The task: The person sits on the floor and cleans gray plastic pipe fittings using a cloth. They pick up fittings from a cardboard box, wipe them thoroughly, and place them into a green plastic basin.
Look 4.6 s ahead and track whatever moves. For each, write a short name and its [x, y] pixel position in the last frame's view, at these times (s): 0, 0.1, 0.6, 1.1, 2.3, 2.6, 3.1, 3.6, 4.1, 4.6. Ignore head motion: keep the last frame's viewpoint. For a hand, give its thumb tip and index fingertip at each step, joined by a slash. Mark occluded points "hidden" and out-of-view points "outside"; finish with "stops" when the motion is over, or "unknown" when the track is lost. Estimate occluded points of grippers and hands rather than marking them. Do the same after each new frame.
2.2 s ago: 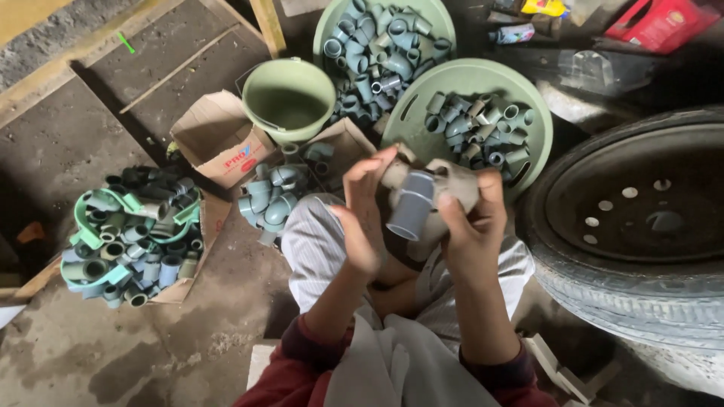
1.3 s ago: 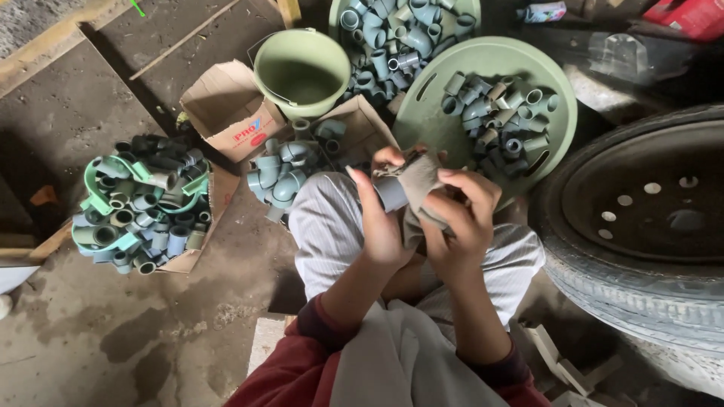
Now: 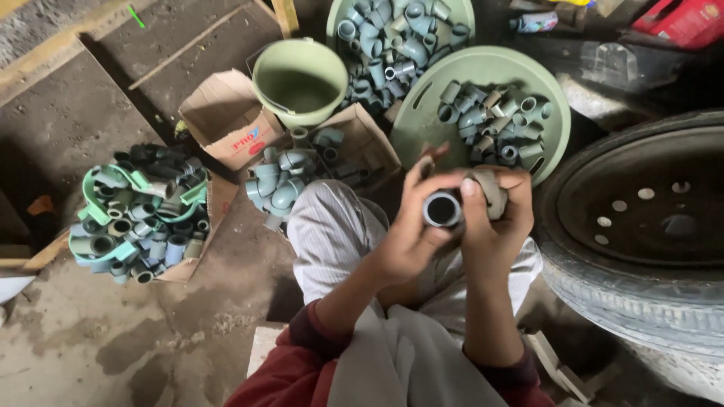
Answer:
gray plastic pipe fitting: [442, 208] [428, 190] [405, 170] [404, 169] [418, 171] [402, 166] [418, 178] [431, 208] [426, 182] [420, 184]
beige cloth: [481, 197] [474, 206] [401, 220] [409, 217] [433, 231] [414, 242] [517, 215] [526, 173] [424, 222] [454, 208]
left hand: [449, 235]/[457, 174] [400, 190]/[432, 166] [338, 185]/[385, 145] [326, 193]/[391, 137] [343, 179]/[412, 137] [340, 170]/[387, 128] [431, 207]/[404, 158] [439, 250]/[411, 190] [412, 200]/[405, 178] [426, 209]/[408, 179]
right hand: [467, 180]/[486, 191] [496, 173]/[493, 183] [393, 219]/[404, 204] [399, 208]/[410, 201] [428, 224]/[440, 213] [401, 241]/[414, 230] [517, 210]/[562, 192] [538, 162]/[551, 158] [484, 214]/[483, 209] [472, 207]/[466, 195]

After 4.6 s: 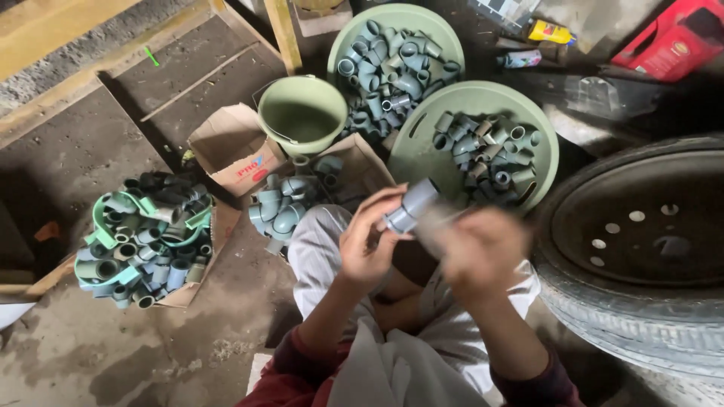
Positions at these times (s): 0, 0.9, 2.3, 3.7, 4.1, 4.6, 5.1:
gray plastic pipe fitting: [411, 207] [406, 241] [407, 234] [414, 245] [415, 232] [402, 242] [396, 262]
beige cloth: [443, 230] [463, 261] [444, 263] [444, 243] [425, 260] [425, 277] [428, 296]
left hand: [417, 230]/[399, 202] [412, 292]/[399, 181] [412, 288]/[409, 188] [431, 295]/[411, 194] [430, 258]/[400, 182] [416, 282]/[388, 184] [413, 297]/[388, 209]
right hand: [460, 228]/[455, 217] [452, 269]/[474, 265] [449, 275]/[428, 263] [449, 235]/[467, 252] [401, 248]/[421, 260] [423, 288]/[413, 286] [426, 273]/[423, 301]

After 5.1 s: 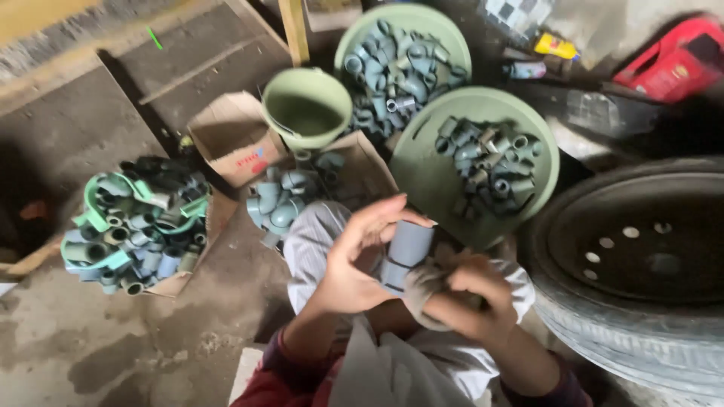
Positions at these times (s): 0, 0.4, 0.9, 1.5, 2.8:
gray plastic pipe fitting: [405, 256] [396, 248] [422, 245] [420, 230] [440, 234]
beige cloth: [432, 293] [432, 268] [441, 278] [452, 243] [472, 231]
left hand: [421, 292]/[400, 201] [367, 285]/[413, 208] [439, 296]/[422, 183] [426, 282]/[392, 181] [455, 278]/[436, 172]
right hand: [431, 270]/[427, 298] [444, 259]/[441, 258] [451, 289]/[433, 285] [461, 241]/[461, 223] [482, 220]/[469, 212]

